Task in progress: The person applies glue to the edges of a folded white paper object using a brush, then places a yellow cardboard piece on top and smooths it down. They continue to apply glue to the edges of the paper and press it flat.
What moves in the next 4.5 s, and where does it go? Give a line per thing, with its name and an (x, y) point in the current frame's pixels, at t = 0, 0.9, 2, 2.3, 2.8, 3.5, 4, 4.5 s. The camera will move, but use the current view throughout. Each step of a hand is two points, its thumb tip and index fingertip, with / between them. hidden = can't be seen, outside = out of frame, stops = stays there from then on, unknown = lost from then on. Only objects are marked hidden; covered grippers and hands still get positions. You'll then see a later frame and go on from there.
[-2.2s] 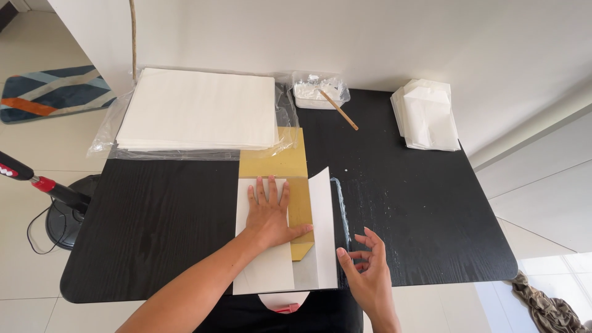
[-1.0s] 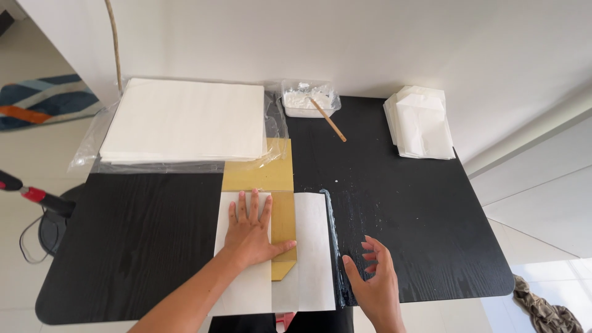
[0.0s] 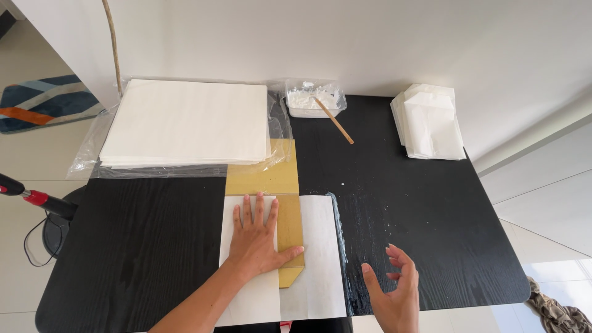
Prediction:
long wooden glue brush: (334, 121) (333, 118) (379, 93) (418, 146) (390, 239) (381, 237) (376, 228) (392, 233)
left hand: (304, 248)/(276, 200) (302, 249)/(275, 198) (322, 216)/(323, 209) (319, 220)/(321, 209) (318, 219)/(319, 202) stops
right hand: (367, 266)/(389, 248) (328, 124)/(333, 108) (388, 91)/(376, 97) (423, 145)/(421, 142) (374, 229)/(368, 224) (366, 231)/(361, 228) (361, 222)/(355, 221) (366, 221)/(363, 216)

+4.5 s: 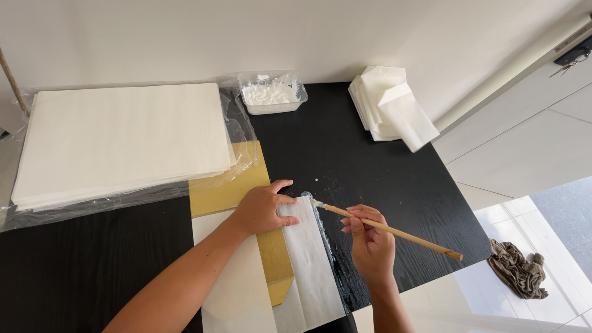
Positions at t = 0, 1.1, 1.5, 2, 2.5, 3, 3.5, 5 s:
long wooden glue brush: (385, 228) (369, 214) (379, 225) (406, 239) (396, 247) (413, 246) (344, 75) (415, 242)
right hand: (355, 219)/(351, 214) (342, 207)/(340, 208) (351, 222)/(348, 224) (366, 239)/(366, 241) (360, 241)/(362, 245) (370, 233)/(370, 226) (317, 80)/(322, 78) (381, 233)/(384, 236)

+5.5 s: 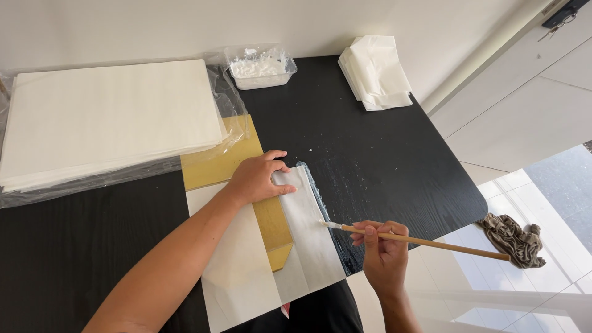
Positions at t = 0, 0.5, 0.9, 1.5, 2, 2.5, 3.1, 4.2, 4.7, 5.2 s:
long wooden glue brush: (416, 240) (409, 243) (408, 245) (410, 249) (430, 258) (424, 266) (435, 273) (445, 289) (454, 297) (411, 264)
right hand: (371, 228)/(378, 232) (367, 228)/(372, 227) (364, 231)/(372, 230) (363, 240)/(370, 241) (375, 256)/(379, 251) (369, 249)/(374, 250) (374, 272)/(377, 274) (380, 268)/(383, 269) (392, 286)/(390, 288) (360, 241)/(359, 239)

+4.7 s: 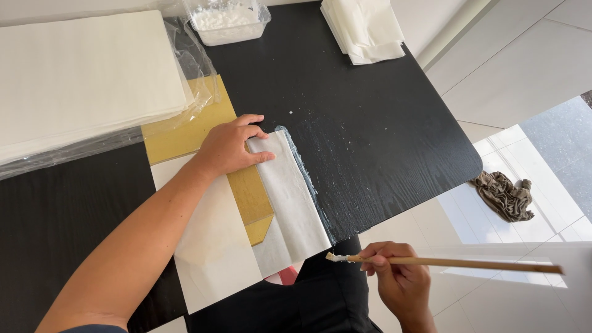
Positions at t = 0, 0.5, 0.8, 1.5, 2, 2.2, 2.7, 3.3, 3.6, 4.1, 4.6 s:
long wooden glue brush: (442, 263) (398, 231) (398, 230) (461, 265) (459, 270) (456, 223) (351, 132) (347, 119) (369, 147) (378, 163) (395, 166)
left hand: (272, 157)/(264, 143) (273, 156)/(265, 143) (274, 156)/(265, 144) (274, 156)/(265, 143) (274, 156)/(264, 143) (274, 152)/(266, 137) (270, 151)/(270, 139) (270, 151)/(270, 140) (269, 152)/(269, 140) (272, 152)/(267, 131) (275, 152)/(267, 127)
right hand: (377, 254)/(376, 256) (343, 209)/(342, 207) (342, 216)/(339, 216) (385, 260)/(383, 262) (400, 253)/(395, 256) (388, 200)/(386, 194) (309, 133)/(310, 129) (308, 130)/(310, 128) (324, 160)/(326, 160) (329, 175)/(331, 175) (338, 177)/(338, 173)

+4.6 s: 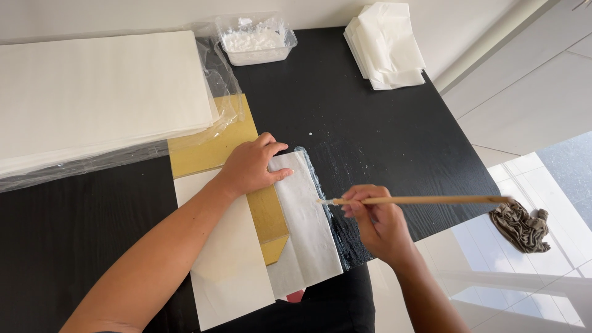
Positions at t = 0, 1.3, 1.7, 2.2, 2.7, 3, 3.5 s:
long wooden glue brush: (413, 200) (369, 48) (312, 29) (314, 39) stops
left hand: (291, 172)/(284, 147) (301, 175)/(279, 159) (298, 162)/(280, 158) (274, 159)/(281, 149) (276, 151)/(284, 131) (237, 201)/(234, 171) (238, 258)/(219, 190)
right hand: (354, 204)/(354, 200) (338, 43)/(338, 44) (306, 15)/(305, 26) (334, 114)/(309, 136) (358, 214)/(321, 219) (360, 210)/(313, 201) (348, 192)/(310, 187)

